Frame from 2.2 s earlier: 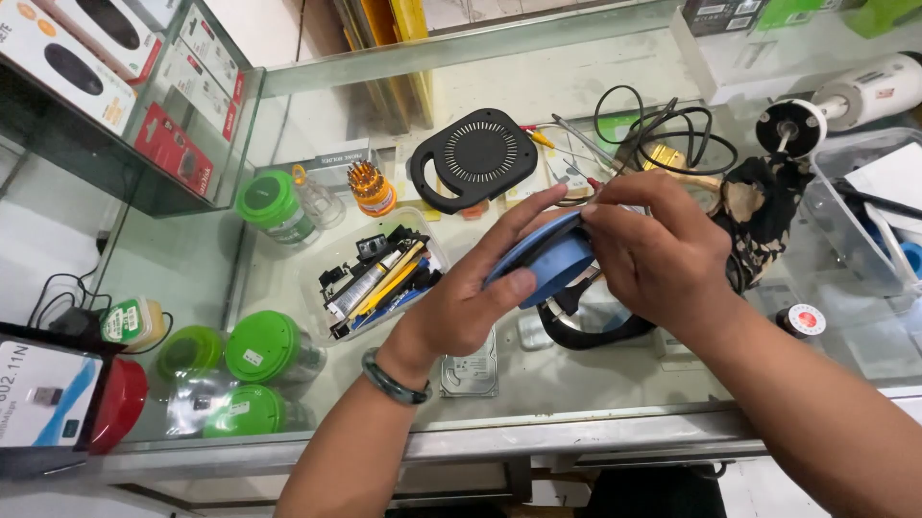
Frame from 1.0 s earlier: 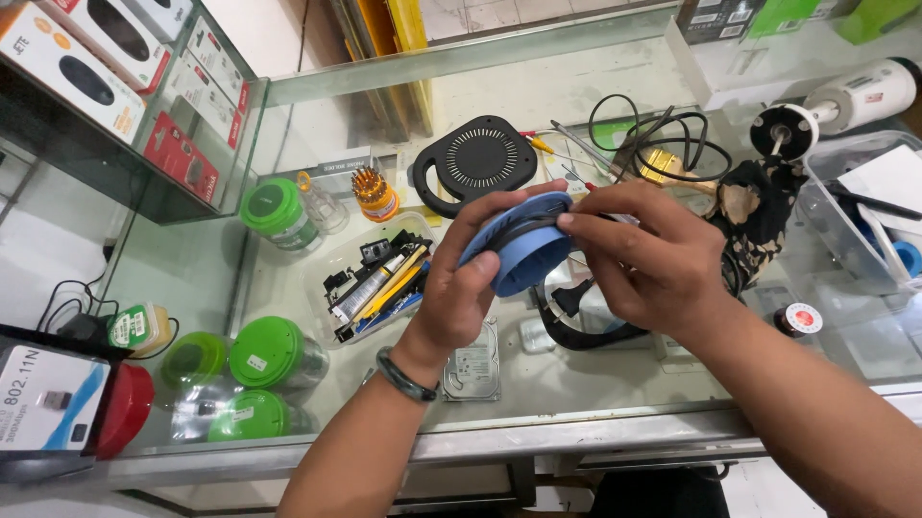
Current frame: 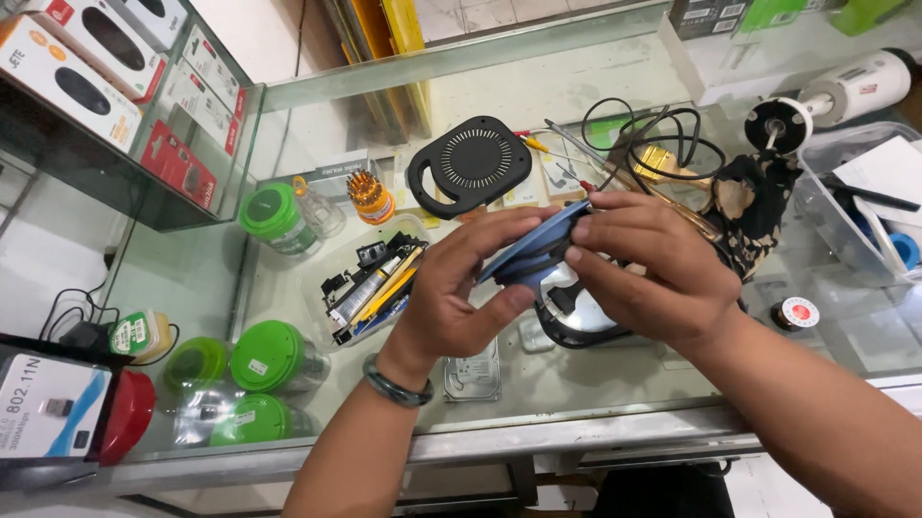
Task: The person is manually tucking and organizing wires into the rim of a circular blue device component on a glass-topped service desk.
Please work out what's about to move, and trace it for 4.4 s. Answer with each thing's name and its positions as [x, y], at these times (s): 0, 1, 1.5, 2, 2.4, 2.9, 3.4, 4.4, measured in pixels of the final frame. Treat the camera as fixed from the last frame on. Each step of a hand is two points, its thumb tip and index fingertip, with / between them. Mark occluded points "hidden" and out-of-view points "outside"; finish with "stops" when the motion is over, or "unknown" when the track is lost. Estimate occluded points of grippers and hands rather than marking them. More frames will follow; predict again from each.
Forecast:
blue plastic cable reel: [534, 248] [545, 240] [560, 243] [529, 234] [522, 237] [487, 241] [475, 238] [452, 220]
black power cord with plug: [556, 252] [568, 243] [584, 234] [547, 220] [550, 216] [525, 219] [549, 219] [608, 287]
left hand: [532, 287]/[535, 226] [521, 268]/[543, 229] [534, 266]/[569, 215] [497, 254]/[510, 210] [482, 258]/[516, 180] [446, 257]/[495, 172] [413, 214]/[450, 169] [416, 234]/[424, 155]
right hand: [575, 258]/[568, 260] [603, 228]/[593, 228] [625, 207]/[605, 210] [601, 209]/[569, 211] [575, 211]/[578, 209] [560, 226]/[544, 214] [546, 241]/[547, 237] [649, 263]/[616, 278]

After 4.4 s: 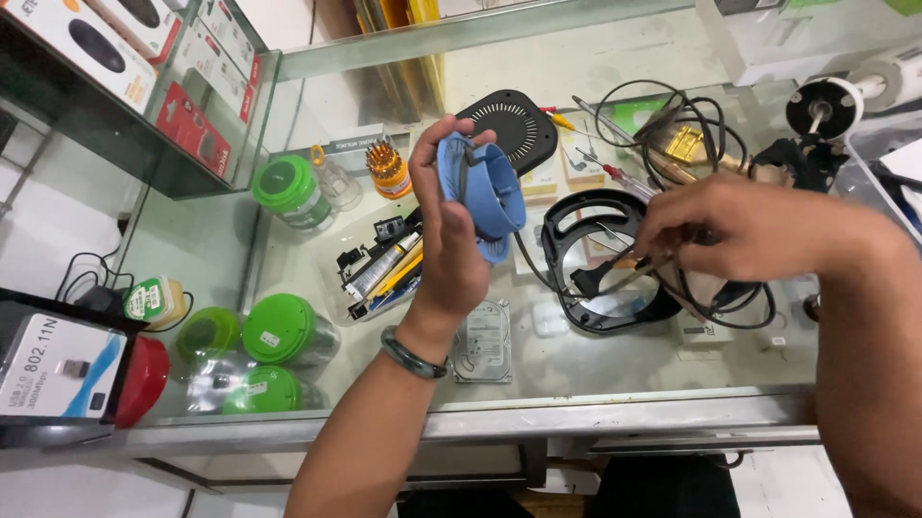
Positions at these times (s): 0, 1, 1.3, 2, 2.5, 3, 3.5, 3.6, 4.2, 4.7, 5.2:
blue plastic cable reel: [481, 196] [567, 256] [561, 256] [545, 245] [548, 247] [545, 247] [549, 241] [561, 236] [561, 244] stops
black power cord with plug: [634, 273] [584, 233] [584, 232] [564, 288] [572, 295] [579, 299] [588, 303] [592, 293] [634, 304] stops
left hand: [446, 209]/[453, 126] [548, 293]/[581, 208] [546, 285]/[581, 208] [530, 242]/[558, 198] [545, 253]/[561, 219] [534, 243]/[556, 210] [518, 224]/[527, 179] [531, 233]/[533, 169] [533, 222]/[538, 186] [532, 205]/[533, 173] [529, 204]/[529, 183]
right hand: [680, 250]/[642, 265] [606, 201]/[609, 189] [605, 235]/[611, 220] [571, 248]/[575, 216] [578, 240]/[575, 225] [579, 242]/[578, 230] [585, 239]/[566, 209] [590, 229]/[572, 207] [591, 209]/[576, 199] [588, 202]/[572, 193] [597, 189]/[577, 187]

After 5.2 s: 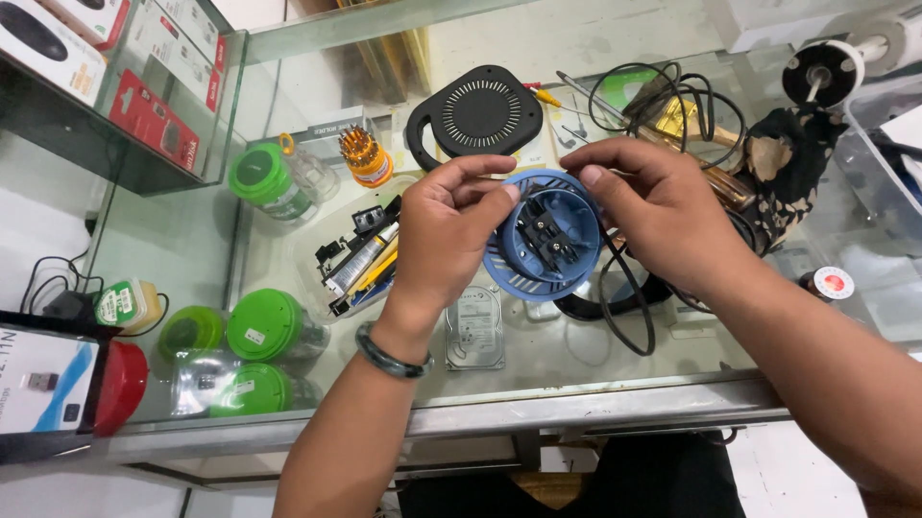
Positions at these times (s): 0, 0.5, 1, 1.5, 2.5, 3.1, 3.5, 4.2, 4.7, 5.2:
blue plastic cable reel: [545, 233] [543, 225] [544, 214] [551, 218] [530, 216] [536, 210] [556, 197] [549, 202] [556, 200] [570, 226]
black power cord with plug: [631, 291] [615, 288] [594, 282] [612, 297] [576, 274] [577, 269] [590, 256] [587, 246] [588, 246] [639, 183]
left hand: [514, 189]/[514, 166] [523, 189]/[520, 166] [527, 207]/[522, 176] [540, 222]/[521, 155] [516, 226]/[520, 196] [505, 215]/[517, 189] [512, 214]/[526, 178] [532, 211]/[536, 188] [541, 206]/[543, 165] [550, 223]/[587, 173]
right hand: [586, 170]/[565, 169] [568, 193]/[565, 180] [576, 224]/[574, 199] [593, 243]/[571, 208] [580, 215]/[562, 213] [575, 205]/[544, 180] [605, 181]/[558, 171] [596, 186]/[560, 168] [594, 185]/[563, 175] [601, 174]/[605, 161]

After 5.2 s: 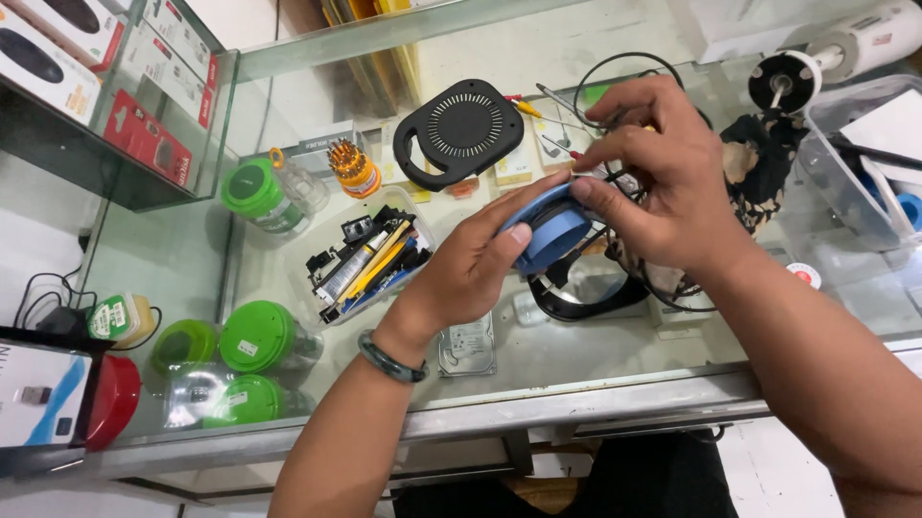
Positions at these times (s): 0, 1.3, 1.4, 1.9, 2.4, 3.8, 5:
blue plastic cable reel: [549, 229] [516, 224] [511, 219] [518, 218] [530, 205] [520, 209] [521, 208]
black power cord with plug: [612, 187] [591, 269] [590, 270] [577, 252] [597, 249] [578, 247] [572, 206]
left hand: [529, 226]/[564, 178] [489, 250]/[522, 198] [485, 241]/[521, 186] [538, 235]/[537, 181] [498, 218]/[529, 180] [516, 219]/[520, 200] [501, 213]/[503, 205]
right hand: [576, 179]/[580, 167] [564, 199]/[556, 175] [558, 197]/[541, 180] [547, 207]/[542, 187] [575, 189]/[549, 164] [547, 205]/[534, 179] [561, 217]/[548, 171]

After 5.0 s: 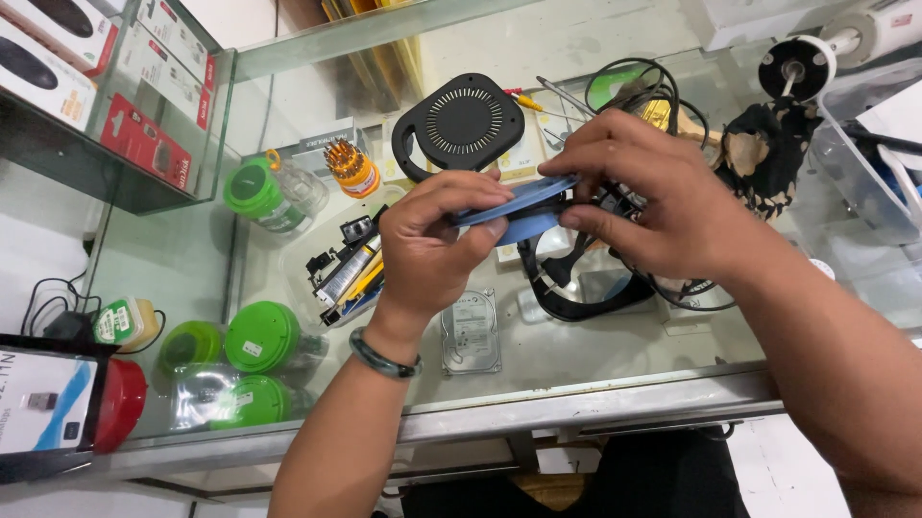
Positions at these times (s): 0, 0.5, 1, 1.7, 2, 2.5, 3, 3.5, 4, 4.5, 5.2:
blue plastic cable reel: [520, 209] [497, 203] [490, 191] [515, 207] [519, 211] [527, 232] [525, 240] [525, 220] [514, 212] [504, 204] [511, 211]
black power cord with plug: [573, 206] [554, 210] [537, 225] [563, 213] [548, 230] [546, 244] [548, 245] [566, 230] [556, 209] stops
left hand: [500, 214]/[501, 206] [474, 221]/[466, 224] [456, 210]/[447, 209] [483, 220]/[481, 213] [491, 222]/[490, 214] [513, 232]/[521, 214] [525, 241]/[530, 216] [515, 231]/[507, 215] [486, 220]/[484, 204] [449, 218]/[446, 207] [432, 233]/[435, 226]
right hand: [562, 216]/[547, 169] [546, 223]/[534, 189] [558, 229]/[559, 225] [553, 220]/[576, 157] [556, 225]/[563, 196] [569, 237]/[566, 221] [557, 234]/[550, 224] [582, 239]/[561, 195] [579, 193]/[593, 199] [575, 195]/[576, 186] [593, 223]/[576, 203]

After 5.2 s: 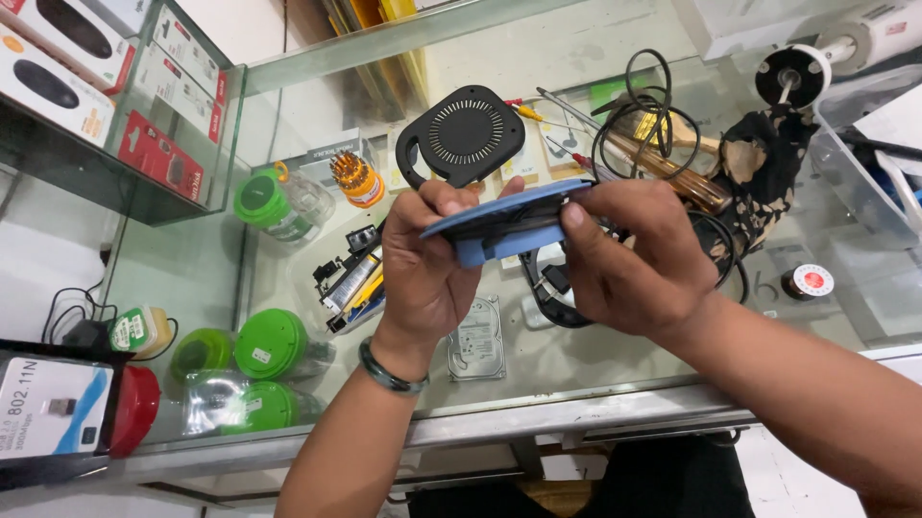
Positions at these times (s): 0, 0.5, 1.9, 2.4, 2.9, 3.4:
blue plastic cable reel: [507, 220] [541, 221] [494, 262] [487, 265] [475, 224] [477, 220]
black power cord with plug: [547, 213] [551, 207] [521, 252] [518, 249] [527, 211] [559, 232]
left hand: [431, 242]/[434, 235] [509, 280]/[499, 206] [472, 291]/[500, 229] [448, 291]/[488, 236] [424, 229]/[452, 152] [425, 207]/[456, 144]
right hand: [588, 230]/[570, 211] [588, 192]/[584, 176] [554, 259]/[543, 239] [560, 256]/[544, 255] [537, 234]/[529, 204] [541, 233]/[545, 223]

